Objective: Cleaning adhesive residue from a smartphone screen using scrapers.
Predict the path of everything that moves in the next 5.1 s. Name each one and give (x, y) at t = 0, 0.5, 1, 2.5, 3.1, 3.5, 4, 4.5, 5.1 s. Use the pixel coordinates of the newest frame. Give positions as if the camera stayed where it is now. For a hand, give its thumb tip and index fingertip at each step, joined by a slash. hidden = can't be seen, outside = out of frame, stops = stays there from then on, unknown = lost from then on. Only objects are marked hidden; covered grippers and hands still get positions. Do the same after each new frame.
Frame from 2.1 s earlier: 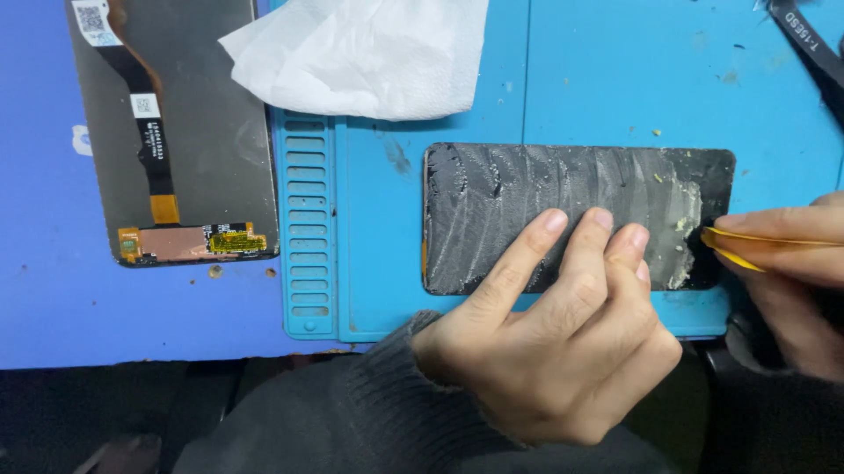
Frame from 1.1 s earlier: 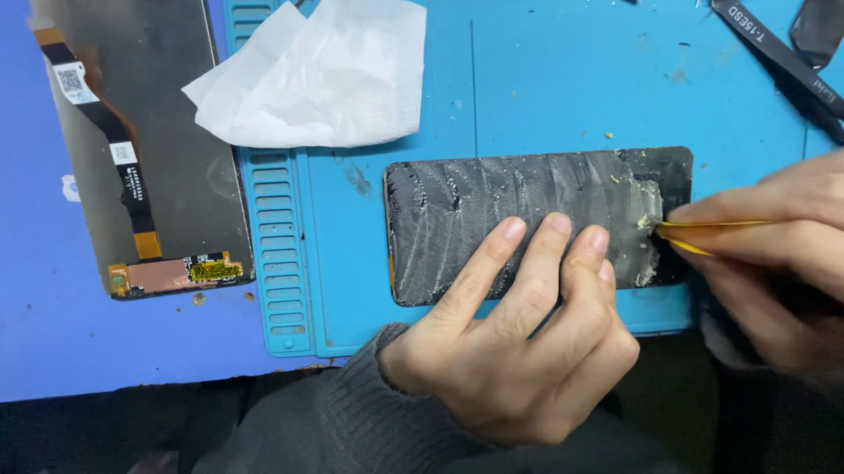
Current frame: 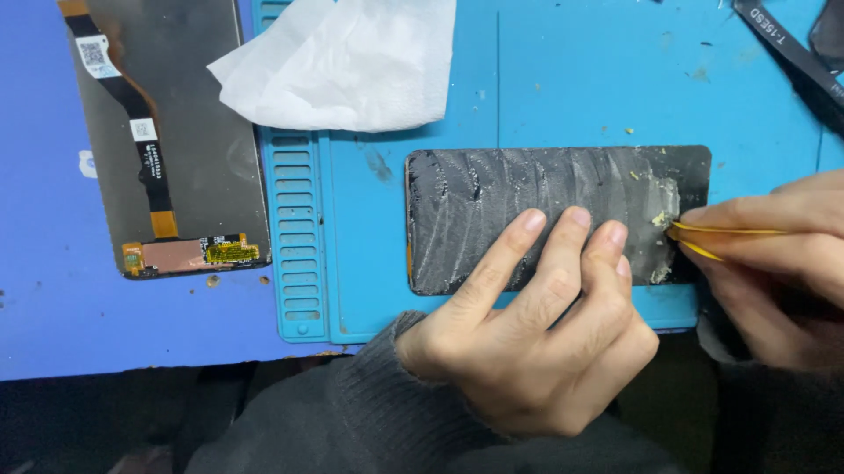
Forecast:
yellow plastic glass-shield sheet: (709, 237) (707, 238) (707, 236) (728, 240) (721, 236) (705, 217) (706, 220) (802, 198) (731, 244)
right hand: (696, 243)/(697, 235) (696, 241)/(698, 237) (694, 238)/(701, 234) (714, 247)/(728, 251) (705, 244)/(721, 241) (683, 225)/(713, 228) (690, 229)/(707, 228) (807, 221)/(781, 224) (731, 264)/(725, 254)

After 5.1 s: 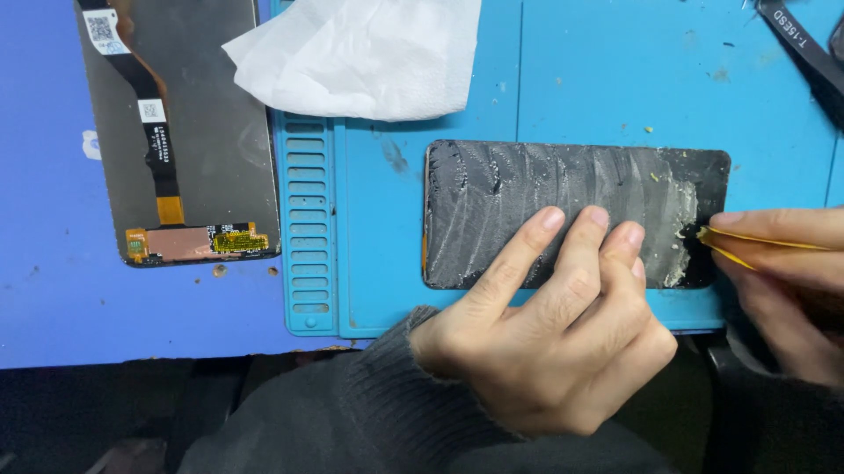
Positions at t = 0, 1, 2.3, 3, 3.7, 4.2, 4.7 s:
yellow plastic glass-shield sheet: (738, 245) (725, 224) (712, 228) (724, 238) (735, 243) (717, 228) (712, 221)
right hand: (737, 265)/(733, 254) (708, 236)/(719, 230) (696, 240)/(708, 231) (715, 258)/(738, 249) (729, 267)/(738, 253) (695, 250)/(712, 238) (687, 229)/(707, 232)

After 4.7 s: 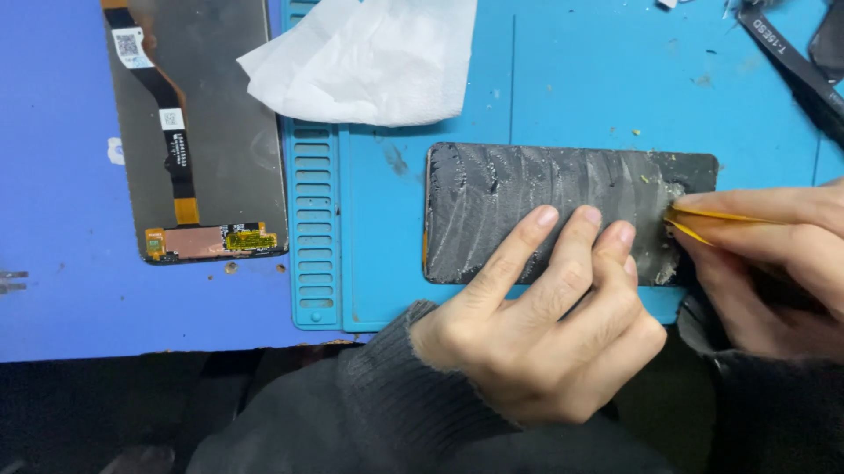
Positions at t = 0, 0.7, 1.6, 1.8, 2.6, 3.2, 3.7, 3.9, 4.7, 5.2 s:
yellow plastic glass-shield sheet: (703, 221) (717, 233) (728, 242) (719, 237) (718, 232) (734, 239) (731, 238) (715, 231) (717, 227) (712, 223)
right hand: (679, 229)/(699, 231) (696, 253)/(720, 243) (719, 253)/(729, 252) (698, 251)/(715, 243) (698, 247)/(711, 242) (716, 248)/(723, 245) (721, 259)/(727, 250) (690, 243)/(718, 243) (701, 245)/(719, 240) (692, 241)/(708, 233)

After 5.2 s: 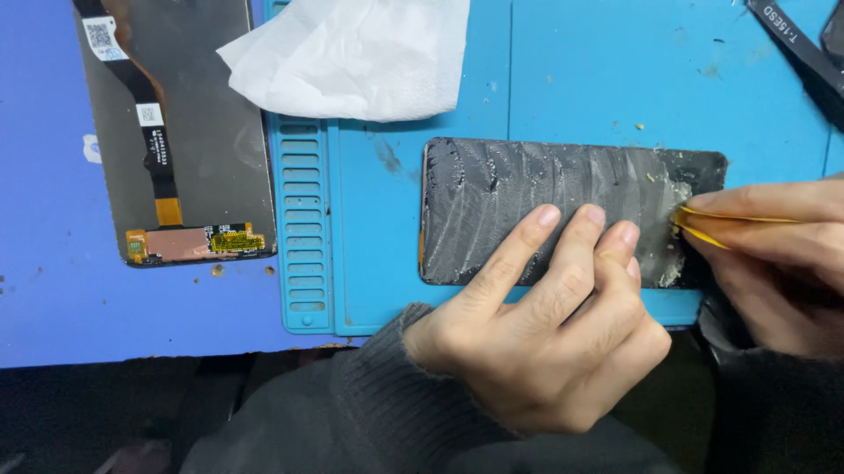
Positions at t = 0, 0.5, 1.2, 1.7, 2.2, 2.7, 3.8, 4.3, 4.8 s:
yellow plastic glass-shield sheet: (716, 224) (710, 214) (721, 237) (729, 241) (758, 200) (726, 233) (720, 229) (727, 236) (724, 243)
right hand: (695, 241)/(712, 234) (674, 230)/(705, 231) (702, 250)/(715, 246) (719, 261)/(722, 251) (738, 225)/(729, 206) (721, 234)/(708, 239) (699, 246)/(713, 238) (713, 255)/(709, 234) (705, 259)/(719, 245)

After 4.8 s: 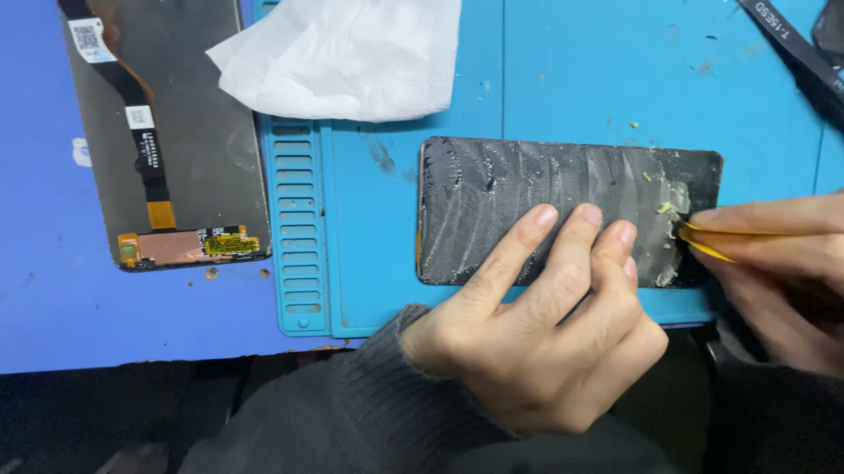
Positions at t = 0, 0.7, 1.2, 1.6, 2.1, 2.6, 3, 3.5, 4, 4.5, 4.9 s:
yellow plastic glass-shield sheet: (720, 240) (702, 214) (712, 208) (725, 227) (744, 220) (711, 213) (725, 227) (701, 212) (701, 200) (776, 222) (722, 223)
right hand: (701, 256)/(715, 242) (675, 223)/(690, 232) (679, 218)/(702, 218) (712, 243)/(729, 239) (738, 248)/(731, 228) (692, 232)/(709, 220) (708, 254)/(717, 236) (683, 215)/(692, 222) (680, 200)/(693, 210) (730, 239)/(717, 219) (711, 244)/(714, 228)

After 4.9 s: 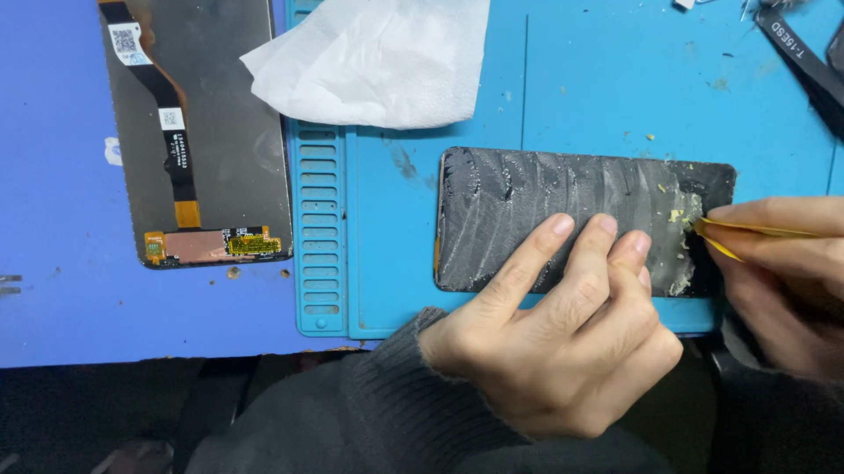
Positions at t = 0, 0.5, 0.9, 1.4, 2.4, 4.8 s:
yellow plastic glass-shield sheet: (731, 234) (733, 232) (713, 224) outside (791, 79) (797, 77)
flat metal scraper blade: hidden hidden hidden outside outside (774, 258)
left hand: (650, 267)/(631, 291) (649, 261)/(635, 287) (645, 269)/(632, 291) (709, 299)/(688, 298) outside/(811, 388) (715, 292)/(706, 264)
right hand: (720, 255)/(723, 239) (715, 255)/(717, 240) (699, 249)/(707, 236) outside (719, 160)/(815, 62) (808, 258)/(788, 253)

